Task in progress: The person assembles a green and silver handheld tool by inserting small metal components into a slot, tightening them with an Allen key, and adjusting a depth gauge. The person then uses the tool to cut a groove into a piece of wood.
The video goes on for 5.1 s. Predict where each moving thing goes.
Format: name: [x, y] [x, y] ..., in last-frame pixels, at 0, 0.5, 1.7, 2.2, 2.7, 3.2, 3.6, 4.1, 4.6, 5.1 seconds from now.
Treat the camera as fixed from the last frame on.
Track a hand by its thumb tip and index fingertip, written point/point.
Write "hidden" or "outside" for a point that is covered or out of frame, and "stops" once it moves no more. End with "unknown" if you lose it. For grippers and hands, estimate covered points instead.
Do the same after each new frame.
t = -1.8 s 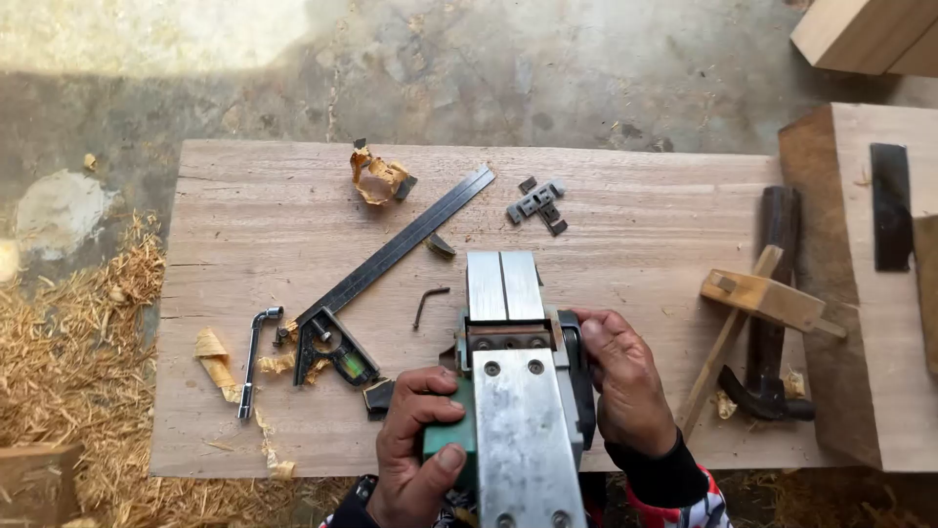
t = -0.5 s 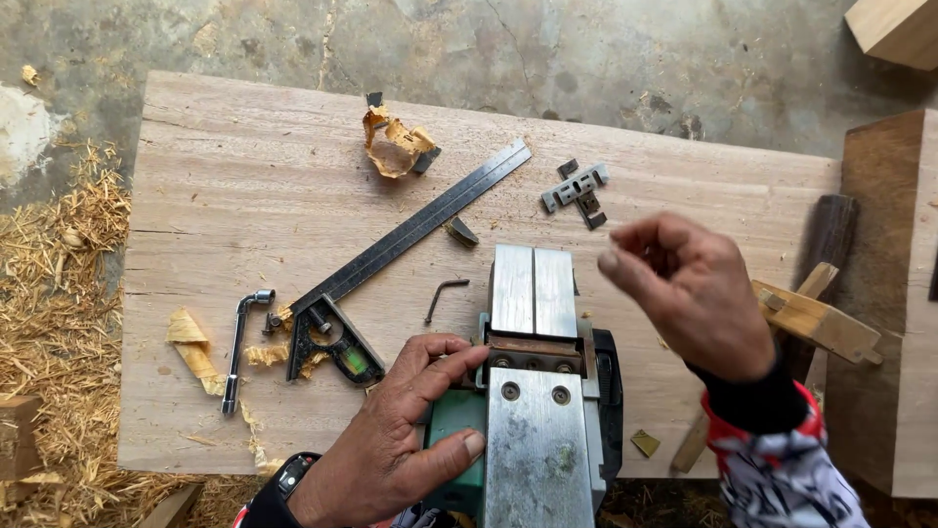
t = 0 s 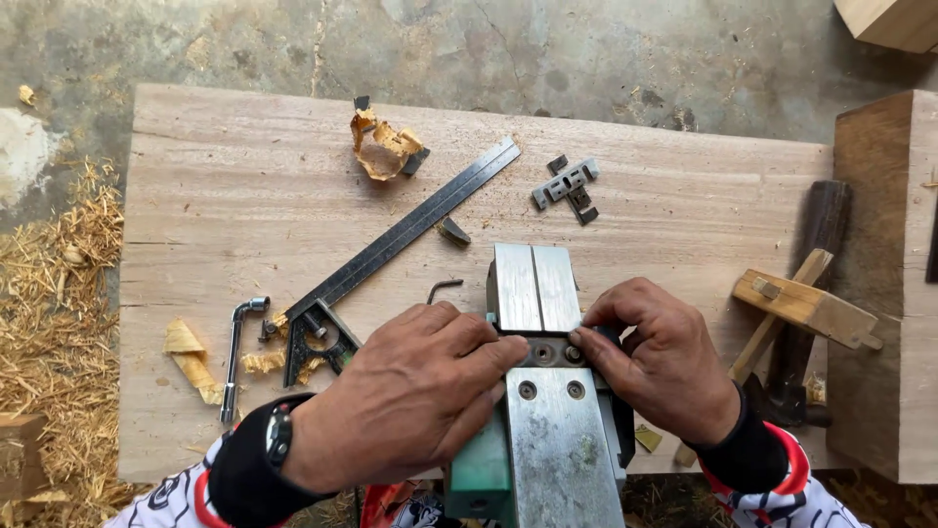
green and silver electric planer: [548, 408] [546, 403] [530, 394] [537, 397] [530, 404] [526, 406] [521, 404] [524, 404] [523, 408] [516, 410]
left hand: [502, 389]/[516, 335] [492, 350]/[489, 348] [496, 352]/[491, 345] [509, 346]/[494, 342] [476, 374]/[480, 349] [490, 404]/[491, 348] [503, 399]/[487, 339] [506, 403]/[489, 345] [500, 406]/[482, 351] [497, 408]/[475, 354]
right hand: [577, 337]/[584, 324] [565, 353]/[575, 345] [590, 343]/[570, 329] [615, 342]/[591, 322] [611, 363]/[595, 328] [607, 366]/[593, 328] [605, 365]/[592, 327] [606, 368]/[593, 328] [610, 366]/[597, 329] [581, 197]/[624, 169]

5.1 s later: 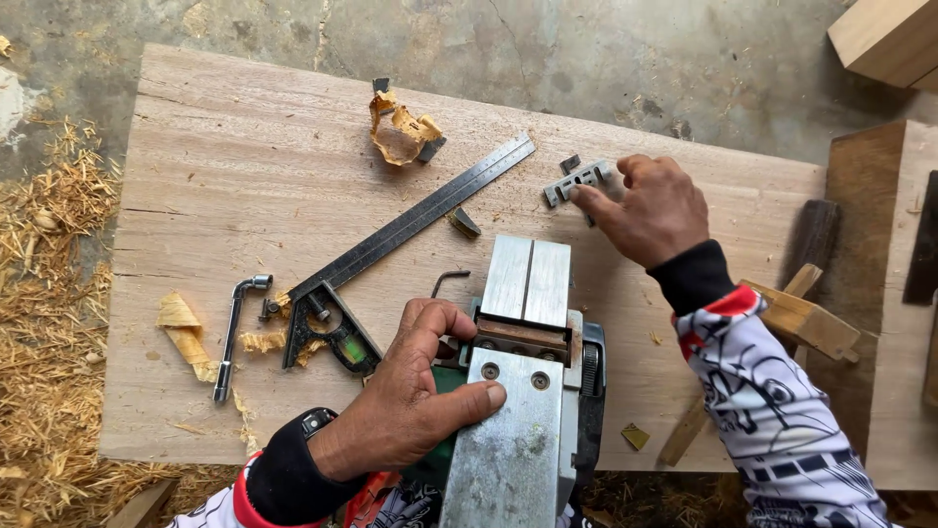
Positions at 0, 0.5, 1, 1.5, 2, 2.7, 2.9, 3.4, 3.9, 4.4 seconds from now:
slotted metal planer blade: [577, 182] [661, 172] [607, 202] [611, 207] [613, 205] [518, 337] stops
left hand: [492, 393]/[470, 339] [486, 391]/[465, 337] [485, 389]/[464, 336] [492, 395]/[467, 336] [491, 393]/[465, 337] [495, 397]/[468, 336] [493, 399]/[469, 338] [496, 398]/[467, 338] [500, 399]/[472, 341] [484, 345]/[471, 304]
right hand: [579, 195]/[621, 172] [642, 168]/[665, 177] [625, 211]/[637, 165] [616, 225]/[615, 189] [608, 212]/[649, 183] [558, 342]/[555, 340] [557, 337]/[555, 335] [560, 338]/[559, 338] [562, 339]/[552, 332] [554, 346]/[551, 344]

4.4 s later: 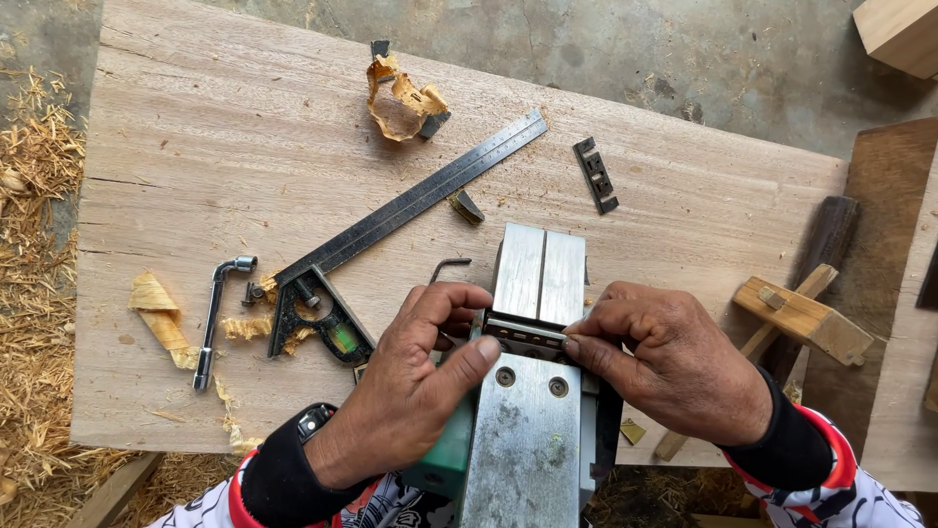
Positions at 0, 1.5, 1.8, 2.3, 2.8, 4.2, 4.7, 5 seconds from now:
slotted metal planer blade: [526, 336] [548, 338] [545, 333] [543, 334] [543, 334] [541, 331] [548, 329] [558, 331]
left hand: [496, 349]/[482, 302] [502, 330]/[500, 329] [503, 325]/[498, 320] [496, 333]/[503, 318] [496, 331]/[502, 318] [492, 337]/[492, 324] [503, 313]/[487, 295] [535, 328]/[508, 233]
right hand: [568, 350]/[565, 347] [604, 349]/[602, 332] [590, 345]/[595, 331] [590, 342]/[593, 332] [590, 341]/[594, 330] [591, 340]/[598, 327] [594, 339]/[601, 326] [607, 333]/[608, 318]

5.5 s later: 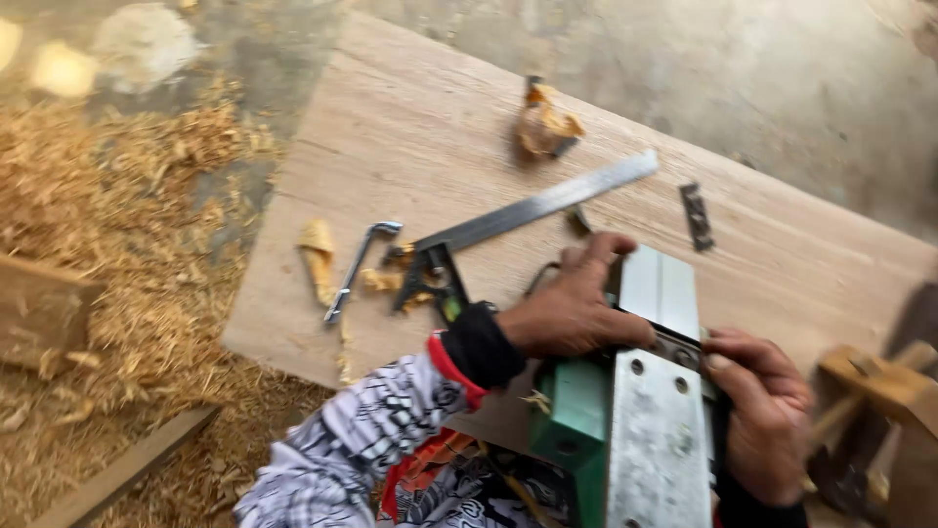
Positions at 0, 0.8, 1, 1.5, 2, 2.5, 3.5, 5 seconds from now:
green and silver electric planer: [645, 393] [698, 398] [700, 411] [658, 402] [659, 397] [660, 398] [667, 394] [660, 387]
small metal bolt: [411, 240] [399, 237] [403, 220] [692, 347] [676, 330] [669, 331] [682, 322] [675, 326]
left hand: [649, 343]/[628, 245] [601, 298]/[611, 271] [618, 309]/[630, 296] [663, 340]/[648, 251] [664, 335]/[648, 248] [661, 331]/[649, 247] stops
right hand: [721, 365]/[716, 346] [413, 243]/[433, 235] [415, 221]/[430, 218] [708, 358]/[731, 354] [707, 361]/[714, 353] [708, 364]/[697, 350] [688, 346]/[699, 342] [691, 347]/[719, 346]

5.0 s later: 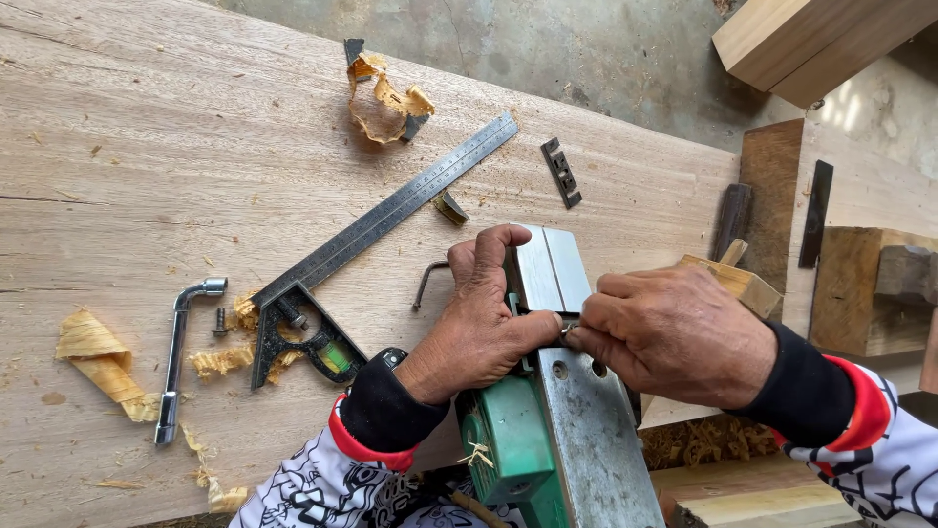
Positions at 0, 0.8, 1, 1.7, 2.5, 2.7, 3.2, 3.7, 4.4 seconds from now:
right hand: [584, 346]/[608, 337] [573, 340]/[603, 333] [572, 339]/[595, 328] [573, 337]/[587, 328] [570, 334]/[590, 326] [567, 334]/[586, 326] [583, 335]/[599, 329] [581, 334]/[598, 330] [576, 336]/[584, 324]

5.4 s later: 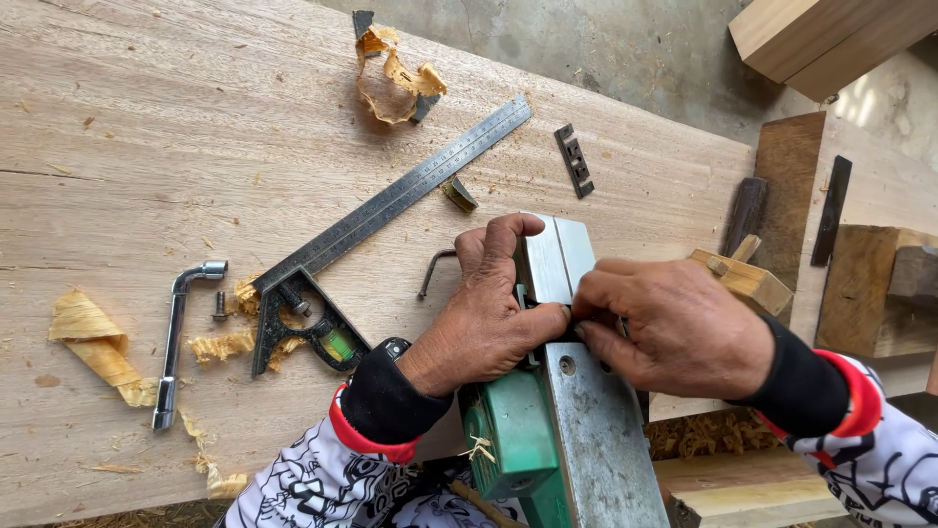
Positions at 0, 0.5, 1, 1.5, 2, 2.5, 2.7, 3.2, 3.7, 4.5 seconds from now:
left hand: [555, 317]/[533, 224] [558, 319]/[532, 224] [556, 317]/[532, 224] [554, 317]/[531, 224] [554, 316]/[530, 224] [556, 317]/[530, 224] [559, 323]/[532, 230] [566, 314]/[526, 243] [537, 341]/[524, 301] [548, 330]/[544, 305]
right hand: [584, 331]/[593, 320] [584, 330]/[592, 316] [588, 329]/[589, 312] [588, 330]/[588, 315] [586, 331]/[581, 313] [586, 318]/[597, 319] [691, 270]/[670, 279] [621, 317]/[593, 299] [622, 317]/[594, 288] [622, 316]/[606, 275]

